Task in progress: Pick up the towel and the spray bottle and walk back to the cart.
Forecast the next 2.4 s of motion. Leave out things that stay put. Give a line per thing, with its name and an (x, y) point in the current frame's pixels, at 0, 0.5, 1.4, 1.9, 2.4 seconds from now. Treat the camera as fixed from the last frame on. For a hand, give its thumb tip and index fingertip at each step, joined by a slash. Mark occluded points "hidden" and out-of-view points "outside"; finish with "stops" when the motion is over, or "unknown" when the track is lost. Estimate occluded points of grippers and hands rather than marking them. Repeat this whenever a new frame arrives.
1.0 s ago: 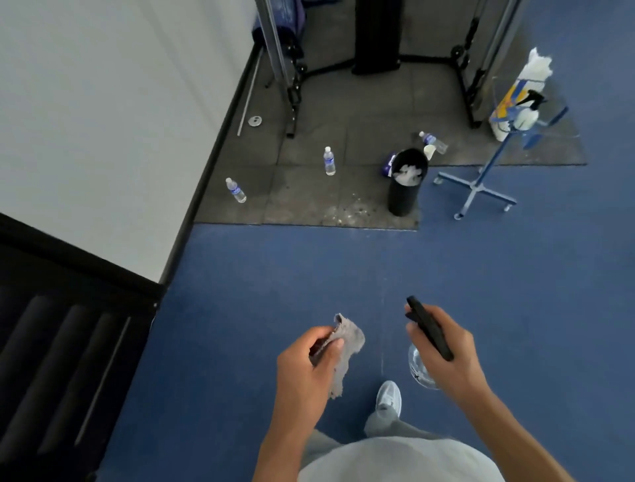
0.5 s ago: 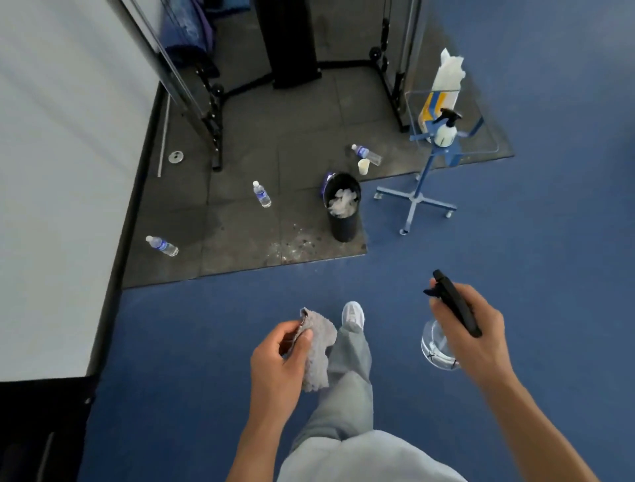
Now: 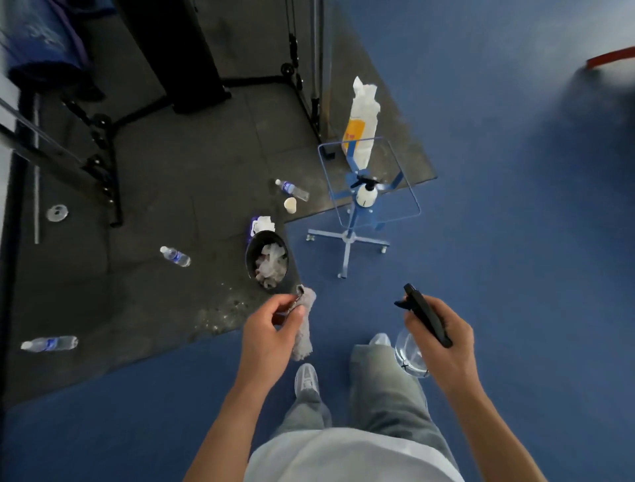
gray towel: (303, 320) (362, 152) (314, 161) (310, 172) (314, 162)
clear spray bottle with black trigger: (418, 336) (434, 166) (357, 149) (356, 155) (354, 155)
left hand: (301, 307)/(304, 302) (356, 147)/(359, 140) (303, 155)/(302, 156) (296, 167)/(293, 169) (305, 158)/(306, 155)
right hand: (408, 319)/(405, 303) (423, 152)/(425, 154) (361, 149)/(362, 148) stops

